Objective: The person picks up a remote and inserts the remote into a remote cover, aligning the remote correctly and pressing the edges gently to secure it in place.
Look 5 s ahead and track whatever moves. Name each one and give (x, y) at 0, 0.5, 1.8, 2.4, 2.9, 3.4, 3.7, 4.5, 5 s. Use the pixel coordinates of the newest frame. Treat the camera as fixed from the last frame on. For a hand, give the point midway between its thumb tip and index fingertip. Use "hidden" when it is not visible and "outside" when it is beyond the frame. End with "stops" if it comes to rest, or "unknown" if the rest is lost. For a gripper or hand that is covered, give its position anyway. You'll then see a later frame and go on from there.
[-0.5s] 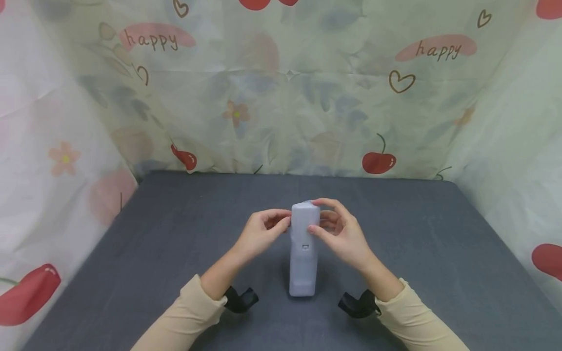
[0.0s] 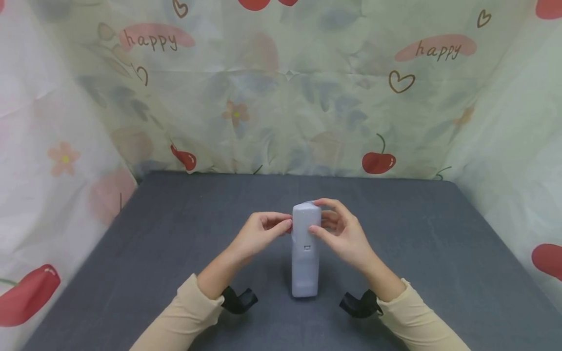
left hand: (293, 219) (292, 227) (282, 209) (287, 215) (288, 218) (290, 221) (288, 221) (290, 207) (291, 208)
right hand: (310, 215) (306, 221) (301, 218) (303, 214) (300, 212) (300, 211) (299, 211) (303, 208) (302, 205)

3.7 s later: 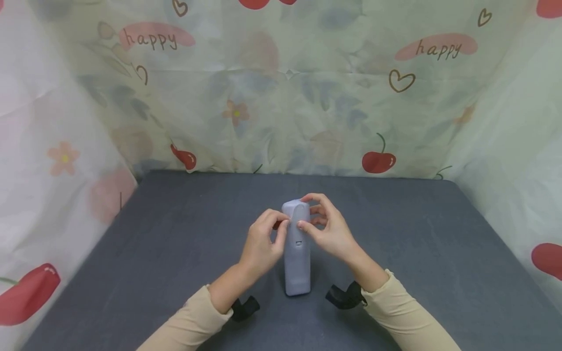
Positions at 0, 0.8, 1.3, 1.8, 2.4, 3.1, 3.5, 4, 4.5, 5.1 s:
white remote in translucent cover: (298, 249) (298, 248) (296, 248) (296, 248) (300, 244) (310, 223) (306, 221) (305, 216) (301, 217) (300, 223)
left hand: (288, 221) (290, 207) (291, 208) (291, 210) (292, 205) (304, 219) (305, 237) (292, 224) (296, 237) (292, 239)
right hand: (299, 210) (303, 208) (302, 204) (303, 209) (305, 206) (311, 214) (313, 213) (314, 213) (309, 217) (308, 231)

